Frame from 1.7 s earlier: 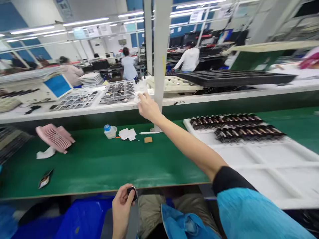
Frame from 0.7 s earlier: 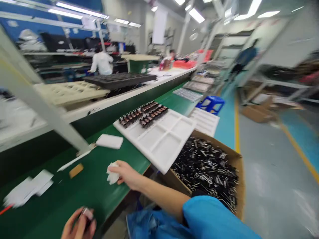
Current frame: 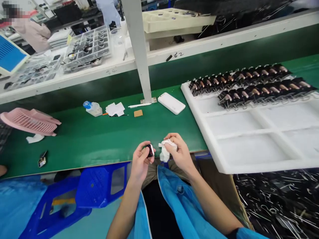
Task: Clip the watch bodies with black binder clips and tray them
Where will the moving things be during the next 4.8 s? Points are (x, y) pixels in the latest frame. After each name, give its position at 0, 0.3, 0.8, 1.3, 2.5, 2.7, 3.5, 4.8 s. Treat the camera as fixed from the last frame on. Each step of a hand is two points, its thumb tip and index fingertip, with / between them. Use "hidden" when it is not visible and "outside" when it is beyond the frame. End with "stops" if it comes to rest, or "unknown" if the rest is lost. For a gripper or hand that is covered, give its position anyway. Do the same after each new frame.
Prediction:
white wiping cloth: (166, 150) (164, 154) (162, 153) (167, 147) (154, 153) (152, 152) (152, 153) (150, 155)
rose-gold smartwatch body: (149, 151) (150, 153) (152, 155) (152, 157) (152, 161) (154, 162) (153, 163) (152, 164)
left hand: (150, 147)/(150, 143) (150, 149)/(151, 146) (156, 154)/(153, 151) (151, 153)/(151, 151) (155, 158)/(154, 153) (154, 158)/(153, 154) (153, 158)/(152, 155) (150, 160)/(149, 158)
right hand: (164, 143)/(167, 147) (163, 152)/(161, 157) (154, 152)/(158, 157) (169, 136)/(165, 147) (155, 165)/(152, 149) (154, 159)/(152, 155) stops

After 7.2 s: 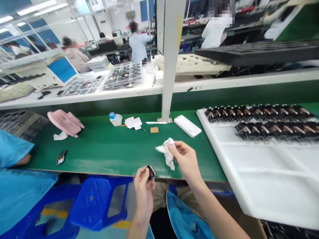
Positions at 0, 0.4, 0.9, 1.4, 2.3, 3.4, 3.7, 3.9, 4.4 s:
white wiping cloth: (167, 152) (147, 71) (147, 78) stops
rose-gold smartwatch body: (150, 173) (134, 173) (131, 171) (154, 162) (172, 167) (172, 176) stops
black binder clip: hidden hidden hidden hidden hidden (178, 177) (185, 176) (181, 177) (181, 177)
left hand: (150, 168)/(149, 170) (134, 171)/(132, 167) (132, 167)/(131, 166) (157, 163)/(150, 158) (172, 170)/(169, 166) (179, 180)/(177, 180) (172, 175)/(169, 169) (175, 177)/(169, 167) (176, 177)/(169, 169)
right hand: (167, 145)/(168, 145) (141, 81)/(141, 73) (141, 159)/(148, 166) outside outside (182, 181)/(183, 182) (193, 175)/(187, 179) (189, 177)/(184, 181) (186, 176)/(181, 181)

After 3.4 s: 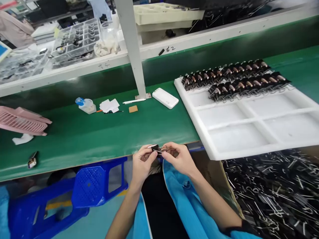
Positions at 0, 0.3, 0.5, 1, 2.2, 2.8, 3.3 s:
rose-gold smartwatch body: (151, 149) (151, 150) (152, 151) (153, 149) (137, 148) (154, 159) (152, 161)
black binder clip: (156, 149) (163, 146) (160, 148) (160, 148) hidden hidden hidden
black binder clip: hidden hidden hidden hidden (277, 161) (174, 154) (166, 161)
left hand: (156, 151)/(156, 152) (150, 149)/(148, 144) (153, 149)/(149, 142) (154, 149)/(149, 144) (142, 149)/(136, 144) (155, 159)/(155, 154) (154, 160)/(155, 155)
right hand: (160, 152)/(161, 152) (169, 144)/(166, 149) (165, 146)/(163, 150) (163, 147)/(161, 151) (288, 156)/(280, 166) (182, 157)/(174, 155) (170, 155)/(163, 159)

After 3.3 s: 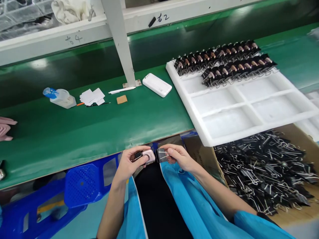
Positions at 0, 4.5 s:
rose-gold smartwatch body: (148, 157) (140, 144)
left hand: (150, 156)/(151, 150) (149, 147)/(142, 137)
right hand: (167, 149)/(159, 152) (156, 142)/(153, 142)

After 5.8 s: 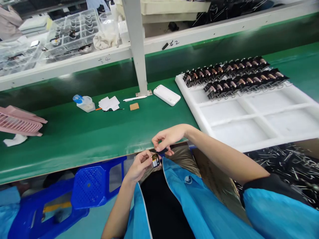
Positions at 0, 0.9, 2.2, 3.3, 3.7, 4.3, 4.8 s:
left hand: (154, 158)/(151, 160) (157, 162)/(154, 163) (159, 165)/(154, 166) (159, 167)/(154, 166) (159, 166)/(154, 166) (159, 166)/(154, 166) (160, 168)/(155, 168)
right hand: (157, 155)/(160, 149) (168, 162)/(157, 154) (168, 163)/(162, 158) (163, 166)/(160, 158) (163, 165)/(160, 158) (163, 165)/(159, 158) (164, 166)/(160, 160)

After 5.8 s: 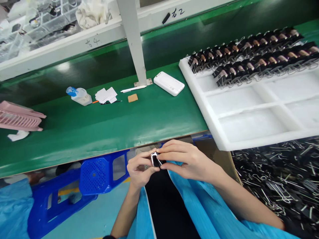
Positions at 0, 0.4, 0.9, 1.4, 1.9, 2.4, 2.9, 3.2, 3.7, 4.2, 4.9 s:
rose-gold smartwatch body: (156, 159) (155, 160) (156, 160) (155, 160) (155, 160) (154, 160) (162, 162) (162, 155) (162, 159) stops
left hand: (160, 168)/(154, 167) (160, 168)/(154, 167) (160, 167)/(155, 167) (160, 168)/(154, 167) (160, 168)/(153, 167) (159, 168)/(152, 167) (163, 175)/(157, 162) (157, 157)/(158, 152) (165, 160)/(164, 151) (167, 160)/(166, 150) (161, 161)/(162, 157)
right hand: (162, 165)/(155, 160) (161, 166)/(156, 162) (161, 166)/(157, 162) (161, 166)/(155, 161) (161, 165)/(155, 161) (160, 168)/(155, 166) (161, 162)/(164, 162) (161, 157)/(162, 158) (165, 158)/(160, 153) (166, 159)/(160, 152) (165, 166)/(163, 156)

